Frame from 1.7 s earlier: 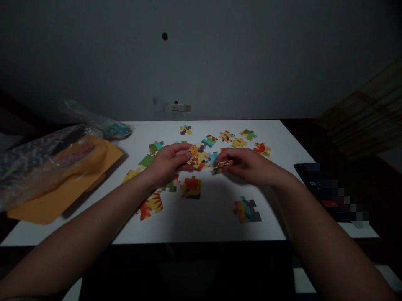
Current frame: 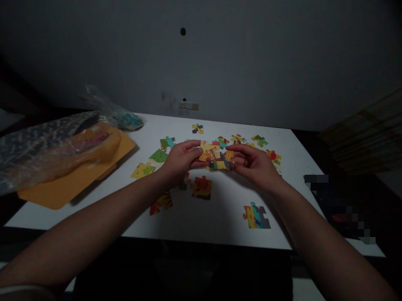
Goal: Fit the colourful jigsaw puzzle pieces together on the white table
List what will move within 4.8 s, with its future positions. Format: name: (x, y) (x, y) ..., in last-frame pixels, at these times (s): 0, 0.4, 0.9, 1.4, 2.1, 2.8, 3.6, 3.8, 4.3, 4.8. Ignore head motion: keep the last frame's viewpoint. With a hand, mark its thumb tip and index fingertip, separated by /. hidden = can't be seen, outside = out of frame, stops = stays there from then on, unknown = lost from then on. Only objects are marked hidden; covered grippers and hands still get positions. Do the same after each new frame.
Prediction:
yellow-orange spotted puzzle piece: (209, 153) (209, 152) (210, 154) (212, 156) (210, 153) (213, 150) (207, 146) stops
yellow and navy puzzle piece with orange tab: (222, 161) (220, 165) (222, 169) (223, 169) (219, 170) (214, 166) (222, 158) (221, 158) (230, 187) (228, 192)
left hand: (205, 150)/(208, 146) (205, 150)/(207, 145) (206, 151)/(208, 147) (207, 154)/(210, 150) (205, 150)/(207, 147) (210, 154)/(205, 148) (207, 152)/(202, 146) (207, 151)/(202, 146) (204, 151)/(198, 146) (204, 152)/(198, 148)
right hand: (227, 168)/(223, 151) (227, 166)/(224, 147) (227, 165)/(225, 148) (229, 162)/(229, 148) (224, 168)/(224, 155) (217, 172)/(220, 159) (222, 161)/(226, 160) (222, 162)/(227, 161) (235, 185)/(223, 179) (260, 208)/(251, 192)

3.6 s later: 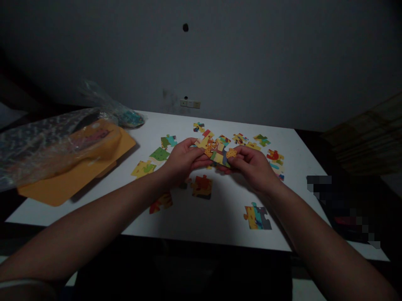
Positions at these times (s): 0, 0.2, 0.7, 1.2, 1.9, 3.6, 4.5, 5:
yellow and navy puzzle piece with orange tab: (224, 157) (222, 157) (231, 187) (228, 192) stops
yellow, teal and grey puzzle piece: (258, 217) (258, 217) (258, 217) (258, 217) (226, 181) (203, 159) (203, 164) (201, 162)
left hand: (209, 151)/(203, 144) (208, 150)/(203, 144) (205, 150)/(199, 145) (205, 150)/(199, 147) (205, 144)/(201, 145) (204, 145)/(206, 145) (202, 143)/(206, 144) (204, 145)/(203, 151)
right hand: (223, 160)/(228, 159) (223, 161)/(228, 160) (236, 185)/(224, 179) (261, 209)/(252, 192) (226, 185)/(227, 178) (199, 166)/(217, 154) (199, 167)/(212, 156) (198, 168)/(214, 157)

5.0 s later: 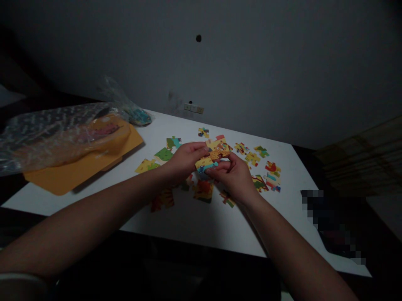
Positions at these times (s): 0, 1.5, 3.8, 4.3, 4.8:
yellow-orange spotted puzzle piece: (218, 148) (219, 151) (213, 144) stops
left hand: (211, 150)/(209, 155) (210, 152)/(210, 157) (207, 146)/(206, 150) (208, 147)/(205, 150) (203, 142)/(204, 147)
right hand: (203, 171)/(218, 162) (203, 174)/(216, 163) (206, 169)/(213, 168) (206, 169)/(214, 167) (213, 166)/(214, 164)

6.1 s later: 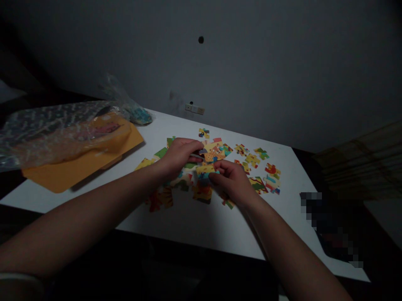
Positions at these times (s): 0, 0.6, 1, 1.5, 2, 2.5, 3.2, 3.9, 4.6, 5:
yellow-orange spotted puzzle piece: (214, 151) (215, 152) (215, 152) (205, 143) (210, 146) (212, 155) (213, 156) (215, 159) hidden hidden
yellow, teal and grey puzzle piece: (206, 171) (200, 173) (201, 173) (240, 158) (229, 167) (242, 186) (237, 186) (238, 196) (230, 188) (234, 201)
left hand: (204, 145)/(203, 150) (204, 147)/(206, 152) (204, 147)/(206, 153) (202, 140)/(199, 145) (207, 145)/(203, 149) (209, 153)/(204, 156) (208, 152)/(203, 157) (209, 156)/(203, 161) (215, 216)/(213, 213) (212, 214)/(208, 210)
right hand: (207, 177)/(211, 173) (202, 177)/(205, 176) (202, 177)/(204, 176) (241, 159)/(238, 155) (232, 164)/(225, 163) (241, 184)/(239, 180) (236, 184)/(231, 179) (234, 192)/(234, 189) (227, 183)/(222, 177) (229, 199)/(221, 188)

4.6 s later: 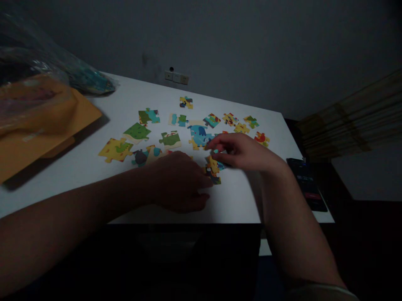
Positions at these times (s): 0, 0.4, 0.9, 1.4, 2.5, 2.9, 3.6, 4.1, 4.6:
yellow and navy puzzle piece with orange tab: (213, 176) (211, 183) (212, 184) (211, 185) (213, 185) (215, 184) (215, 184) (216, 187) (213, 183)
yellow, teal and grey puzzle piece: (217, 163) (222, 176) (227, 177) (228, 180) (227, 199) (226, 203) (225, 203) (223, 206) (240, 181)
left hand: (202, 193)/(200, 190) (199, 191)/(195, 188) (196, 185)/(192, 188) (197, 188)/(192, 189) (202, 190)/(197, 186) (199, 188)/(199, 186) (200, 188)/(199, 188) (202, 187)/(200, 185) (202, 182)/(202, 182)
right hand: (214, 158)/(209, 152) (216, 174)/(208, 164) (220, 175)/(216, 168) (223, 177)/(218, 170) (224, 187)/(230, 181) (224, 185)/(231, 184) (222, 186)/(234, 182) (220, 208)/(222, 198) (238, 190)/(238, 181)

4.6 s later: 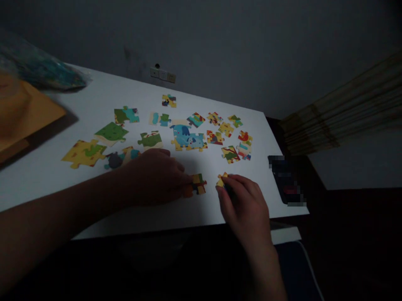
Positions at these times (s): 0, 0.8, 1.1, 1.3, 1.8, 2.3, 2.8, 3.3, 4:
yellow and navy puzzle piece with orange tab: (195, 185) (189, 193) (194, 191) stops
yellow puzzle piece with red figure: (245, 138) (245, 138) (245, 138) (245, 138) (245, 138) (245, 133) (251, 124) (248, 130) (246, 134)
left hand: (185, 185)/(184, 185) (187, 160)/(188, 158) (185, 162)/(197, 159) (183, 165)/(198, 159) (181, 167)/(194, 165) (183, 169)/(194, 165) stops
right hand: (221, 191)/(221, 181) (200, 197)/(190, 187) (200, 192)/(193, 186) (199, 190)/(194, 182) (254, 155)/(249, 149) (239, 140)/(239, 136) (256, 119)/(254, 112) (248, 130)/(245, 122) (249, 130)/(245, 127)

